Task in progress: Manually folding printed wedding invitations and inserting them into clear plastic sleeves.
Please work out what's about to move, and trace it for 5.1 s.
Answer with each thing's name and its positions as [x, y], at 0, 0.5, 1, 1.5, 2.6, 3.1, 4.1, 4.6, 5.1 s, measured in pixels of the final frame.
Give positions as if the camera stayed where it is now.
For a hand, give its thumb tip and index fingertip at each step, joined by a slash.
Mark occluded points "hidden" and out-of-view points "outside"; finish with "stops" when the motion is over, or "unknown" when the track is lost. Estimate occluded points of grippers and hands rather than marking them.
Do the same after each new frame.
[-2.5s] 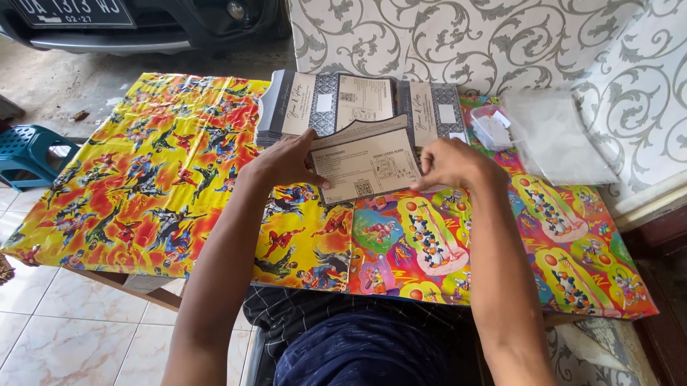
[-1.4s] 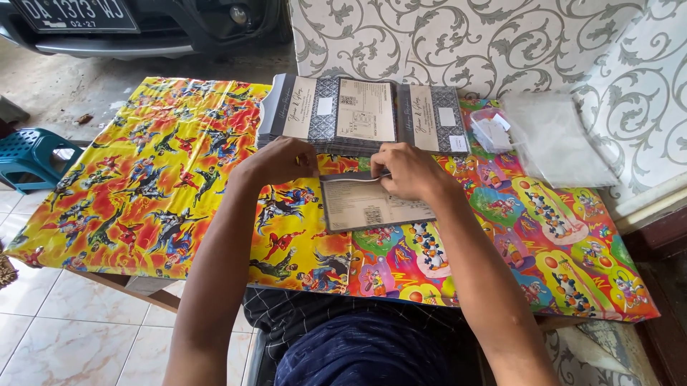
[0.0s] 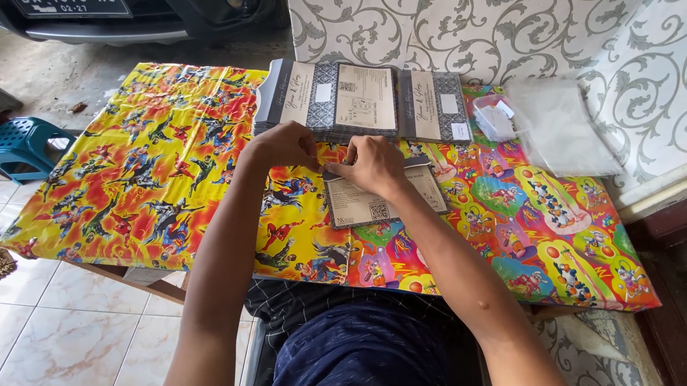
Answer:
right hand: [330, 167]/[353, 166] [334, 167]/[350, 163] [336, 167]/[353, 162] [377, 162]/[399, 154] [338, 169]/[353, 173] [329, 167]/[345, 177] [345, 163]/[363, 168] [363, 160]/[380, 161] [397, 155]/[416, 152]

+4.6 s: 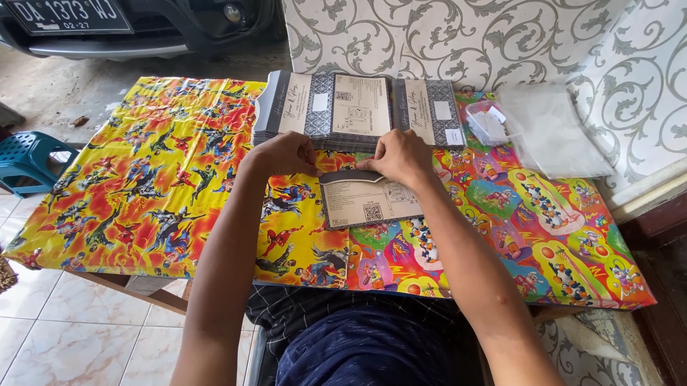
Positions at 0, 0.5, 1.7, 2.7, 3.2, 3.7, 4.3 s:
left hand: [322, 177]/[314, 164] [322, 177]/[314, 164] [322, 176]/[314, 164] [321, 176]/[313, 164] [320, 175]/[313, 164] [331, 171]/[325, 165] [338, 175]/[327, 166]
right hand: [360, 166]/[376, 166] [393, 160]/[411, 157] [324, 172]/[342, 178] [366, 155]/[389, 158] [417, 149]/[434, 151] [377, 165]/[388, 156] [380, 169]/[388, 161]

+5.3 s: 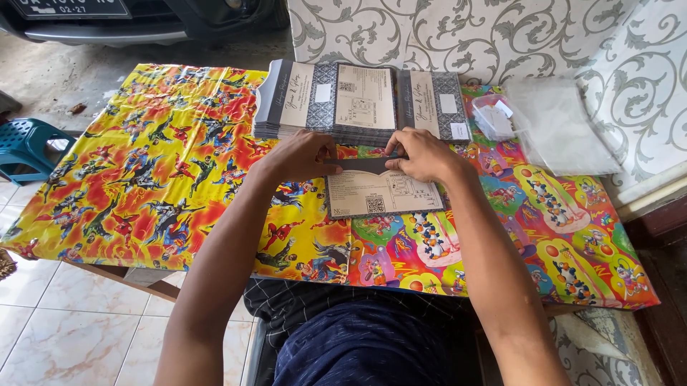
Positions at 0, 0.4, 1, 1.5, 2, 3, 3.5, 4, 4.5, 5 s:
gray and beige wedding invitation: [384, 188] [382, 187] [380, 181] [340, 166] [332, 168] [339, 182] [336, 183] [336, 183] [339, 183] [345, 181]
left hand: [337, 171]/[333, 158] [336, 169]/[333, 158] [340, 160]/[333, 154] [303, 100]/[325, 135] [325, 156]/[327, 121] [349, 164]/[345, 132] stops
right hand: [384, 166]/[391, 157] [383, 166]/[391, 158] [381, 157]/[391, 150] [369, 132]/[377, 128] [376, 172]/[374, 167] [325, 230]/[361, 201] [315, 236]/[354, 204] [313, 236]/[351, 208] [340, 217]/[376, 191] [391, 178]/[419, 166]

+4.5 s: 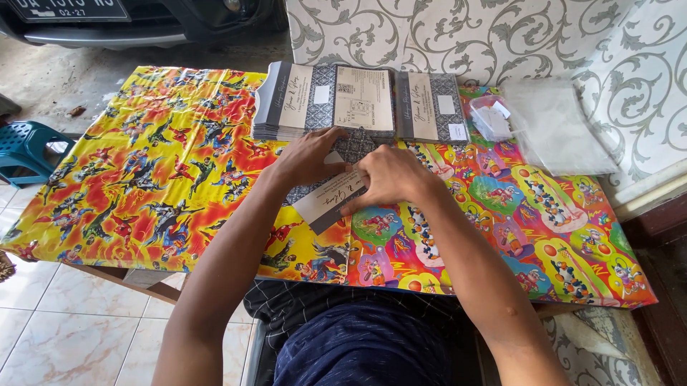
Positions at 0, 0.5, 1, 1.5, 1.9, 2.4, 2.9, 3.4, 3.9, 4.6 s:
gray and beige wedding invitation: [338, 183] [344, 182] [342, 181] [347, 190] [360, 194] [385, 182] [392, 182] stops
left hand: [349, 167]/[347, 137] [349, 166]/[347, 134] [348, 167]/[348, 134] [358, 171]/[356, 148] [352, 170]/[360, 158] [331, 172]/[336, 162] [341, 180]/[345, 169] stops
right hand: [339, 217]/[374, 191] [390, 178]/[417, 166] [403, 162]/[424, 159] [379, 175]/[400, 161] [388, 172]/[403, 156] [385, 157]/[385, 152] [336, 157]/[361, 163] [338, 156]/[360, 161] [338, 153]/[359, 160] [353, 155]/[381, 158]

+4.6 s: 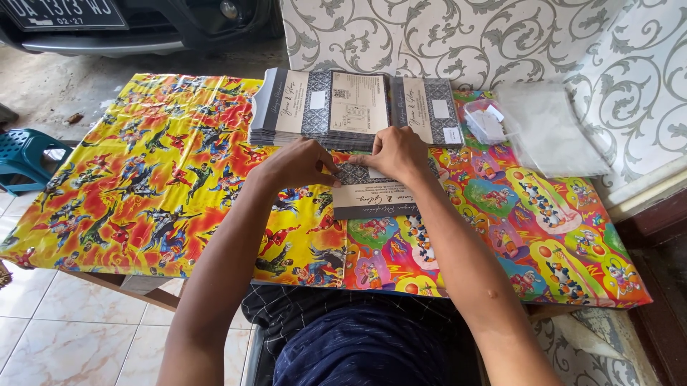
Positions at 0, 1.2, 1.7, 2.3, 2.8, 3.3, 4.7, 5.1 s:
gray and beige wedding invitation: [386, 188] [389, 187] [389, 187] [387, 186] [362, 173] [338, 147] stops
clear plastic sleeve: hidden hidden hidden hidden hidden hidden [543, 122] [470, 83]
left hand: [340, 183]/[341, 170] [339, 183]/[340, 170] [354, 171]/[344, 163] [368, 193]/[364, 156] [335, 174]/[335, 157] [316, 171]/[301, 165] [315, 163]/[291, 168] [312, 148]/[295, 160]
right hand: [349, 159]/[377, 162] [428, 158]/[441, 156] [433, 154]/[445, 153] [443, 151]/[461, 144] [435, 138]/[448, 141] [482, 116]/[489, 117] [546, 126]/[541, 120] [473, 87]/[460, 82]

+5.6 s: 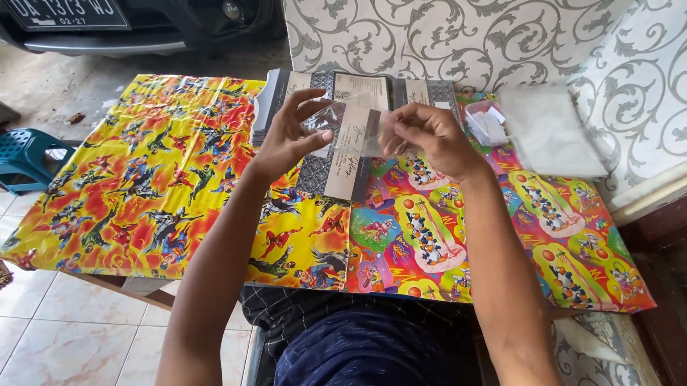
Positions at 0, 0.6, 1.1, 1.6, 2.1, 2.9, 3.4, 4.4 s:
clear plastic sleeve: [354, 129] [348, 125] [352, 122] [350, 122] [346, 120] [341, 110] [327, 111] [315, 104]
left hand: [335, 134]/[325, 91] [289, 90]/[282, 85] [297, 92]/[297, 86] [297, 95]/[299, 98] [299, 96]/[299, 100] [286, 93]/[287, 99] [279, 90]/[280, 97] [265, 85]/[267, 90]
right hand: [396, 128]/[382, 126] [398, 123]/[398, 110] [411, 104]/[413, 108] [411, 104]/[404, 95] [411, 106]/[408, 99] [414, 100]/[411, 98] [402, 123]/[403, 84] [385, 133]/[393, 92]

